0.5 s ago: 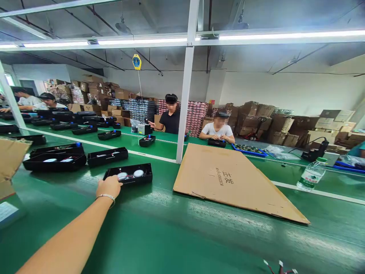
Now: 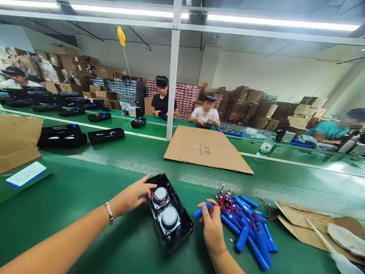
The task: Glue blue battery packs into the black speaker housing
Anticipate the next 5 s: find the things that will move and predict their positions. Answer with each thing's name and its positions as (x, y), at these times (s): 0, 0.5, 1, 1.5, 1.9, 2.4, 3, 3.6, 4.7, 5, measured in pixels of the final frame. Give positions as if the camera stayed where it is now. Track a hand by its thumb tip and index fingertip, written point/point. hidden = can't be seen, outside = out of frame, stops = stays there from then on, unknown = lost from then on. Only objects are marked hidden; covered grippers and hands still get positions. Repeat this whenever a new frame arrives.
black speaker housing: (168, 212) (176, 214) (178, 214) (176, 222) (179, 228) (185, 253) (182, 247) (181, 246) (183, 250) (184, 250)
blue battery pack: (202, 210) (184, 230) (184, 226) (204, 230) (217, 247) (204, 204) (181, 198) stops
translucent glue bottle: (341, 260) (341, 260) (341, 260) (341, 260) (341, 260) (341, 260) (341, 260) (341, 260) (289, 222) (272, 209)
left hand: (144, 198)/(147, 199) (172, 202)/(169, 186) (174, 203)/(171, 188) (169, 216)/(174, 196) (190, 212)/(190, 212) (179, 217)/(181, 210) (176, 219)/(177, 202) (175, 219)/(176, 201) (175, 216)/(176, 203) (175, 216)/(176, 203)
right hand: (205, 206)/(206, 203) (188, 233)/(183, 224) (191, 227)/(189, 219) (211, 234)/(211, 218) (226, 251)/(225, 232) (209, 207)/(206, 198) (184, 197)/(179, 192) (184, 198)/(179, 193) unknown

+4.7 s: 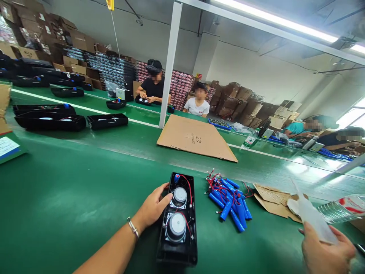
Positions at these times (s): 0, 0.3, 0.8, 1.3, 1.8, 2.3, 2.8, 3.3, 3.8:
translucent glue bottle: (266, 197) (251, 183) (195, 168) (180, 166) (179, 168) (178, 166) (178, 169) (181, 170) (186, 169)

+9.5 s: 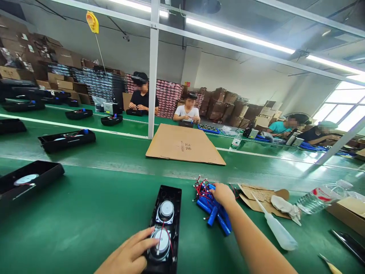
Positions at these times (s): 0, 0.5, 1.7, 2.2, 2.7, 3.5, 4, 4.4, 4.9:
black speaker housing: (164, 228) (162, 234) (159, 229) (160, 226) (160, 224) (185, 197) stops
blue battery pack: (212, 188) (208, 179) (165, 192) stops
translucent glue bottle: (279, 231) (279, 231) (279, 231) (261, 208) (246, 189) (296, 227) (293, 223) (292, 219) (289, 213)
torn cardboard scrap: (259, 199) (259, 199) (259, 199) (259, 199) (210, 181) hidden hidden hidden (262, 205)
crumpled white rag: (286, 208) (286, 208) (286, 208) (286, 208) (226, 180) hidden hidden hidden hidden
left hand: outside (158, 210)/(158, 199) (156, 215)/(157, 201) (157, 213)/(157, 200) (157, 212)/(157, 200) unknown
right hand: (212, 189)/(214, 188) (207, 181)/(206, 173) (174, 190)/(170, 184) unknown

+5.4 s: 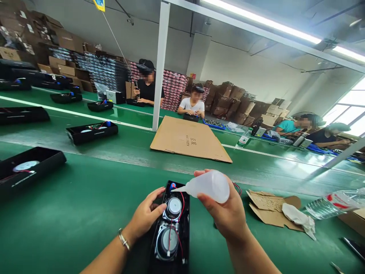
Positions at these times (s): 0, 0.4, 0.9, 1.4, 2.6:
translucent glue bottle: (209, 186) (180, 181) (174, 182) (172, 184) (173, 191)
right hand: (200, 197)/(207, 175) (181, 191)/(182, 171) (177, 190)/(176, 173) (177, 192)/(175, 174) (179, 197)/(175, 179)

